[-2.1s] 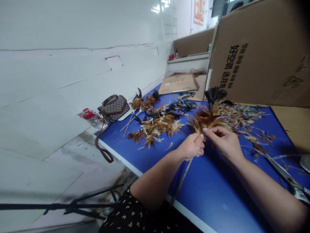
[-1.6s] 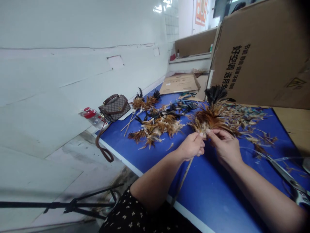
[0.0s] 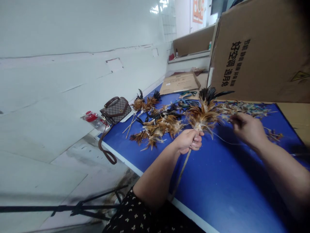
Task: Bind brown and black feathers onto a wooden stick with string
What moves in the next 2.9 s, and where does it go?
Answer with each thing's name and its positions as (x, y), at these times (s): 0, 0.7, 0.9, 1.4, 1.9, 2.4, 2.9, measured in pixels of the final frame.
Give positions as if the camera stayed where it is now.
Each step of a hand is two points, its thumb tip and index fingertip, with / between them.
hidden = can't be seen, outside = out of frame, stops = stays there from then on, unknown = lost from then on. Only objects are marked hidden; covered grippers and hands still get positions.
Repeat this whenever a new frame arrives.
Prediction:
wooden stick with brown and black feathers: (200, 122) (211, 129) (212, 129) (203, 126) (202, 124) (206, 126) (208, 128)
small brown feather tuft: (266, 147) (266, 147) (266, 147) (266, 147) (250, 137) (222, 138) (219, 130)
left hand: (200, 130)/(202, 134) (215, 136)/(204, 146) (214, 136)/(206, 145) (206, 131)/(200, 138) (203, 130)/(201, 136) (207, 132)/(203, 139) (211, 132)/(204, 141)
right hand: (231, 121)/(229, 122) (216, 137)/(214, 142) (214, 137)/(212, 141) (271, 129)/(272, 131) (251, 136)/(253, 136) (220, 137)/(215, 139) (218, 136)/(217, 140)

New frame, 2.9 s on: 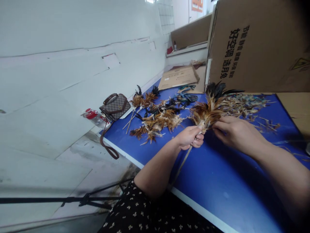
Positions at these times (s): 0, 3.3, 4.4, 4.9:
wooden stick with brown and black feathers: (205, 120) (235, 115) (231, 119) (228, 120)
left hand: (207, 124)/(201, 133) (221, 122)/(222, 136) (222, 131)/(221, 138) (228, 136)/(224, 143)
right hand: (215, 128)/(214, 131) (226, 117)/(221, 130) (223, 124)/(220, 137) (219, 128)/(219, 135)

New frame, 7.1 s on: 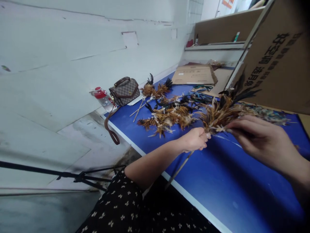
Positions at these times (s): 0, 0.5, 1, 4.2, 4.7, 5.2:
wooden stick with brown and black feathers: (215, 120) (230, 127) (228, 124) hidden (230, 106) hidden
small brown feather tuft: hidden hidden hidden (224, 152) (222, 154) (272, 154)
left hand: (213, 137)/(208, 139) (224, 150)/(224, 150) (220, 147)/(219, 147) unknown
right hand: (232, 131)/(227, 130) (235, 141)/(225, 144) (228, 137)/(222, 138) (239, 152)/(233, 150) (234, 162)/(229, 163) (272, 158)/(265, 153)

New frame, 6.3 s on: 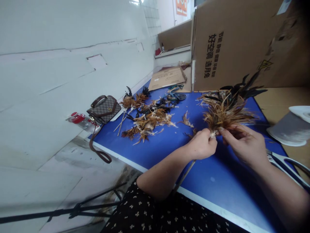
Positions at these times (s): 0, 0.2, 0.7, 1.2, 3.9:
wooden stick with brown and black feathers: (222, 119) (223, 119) (221, 115) (219, 110) (217, 125)
right hand: (216, 130)/(223, 131) (216, 130)/(222, 132) (229, 126)/(229, 128) (229, 126)/(227, 117) unknown

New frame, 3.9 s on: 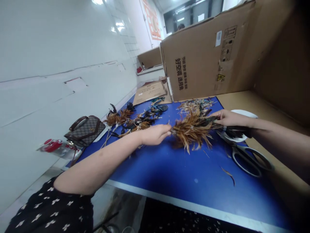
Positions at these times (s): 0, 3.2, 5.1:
wooden stick with brown and black feathers: (189, 129) (165, 119) (139, 103)
left hand: (173, 134)/(168, 137) (164, 136)/(164, 145) (141, 116)/(141, 123)

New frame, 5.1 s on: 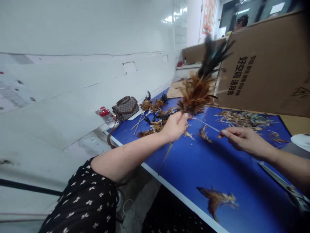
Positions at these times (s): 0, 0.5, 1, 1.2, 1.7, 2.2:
wooden stick with brown and black feathers: (195, 98) (200, 111) (225, 121) (227, 124) (223, 124) (233, 123)
white string: (207, 125) (219, 145) (249, 155) (265, 159) (266, 160) (274, 163)
left hand: (193, 113)/(188, 120) (204, 125)/(198, 129) (226, 135)/(214, 142) (226, 137)/(213, 144) (219, 138)/(209, 143) (225, 137)/(211, 144)
right hand: (221, 132)/(220, 140) (221, 142)/(216, 135) unknown

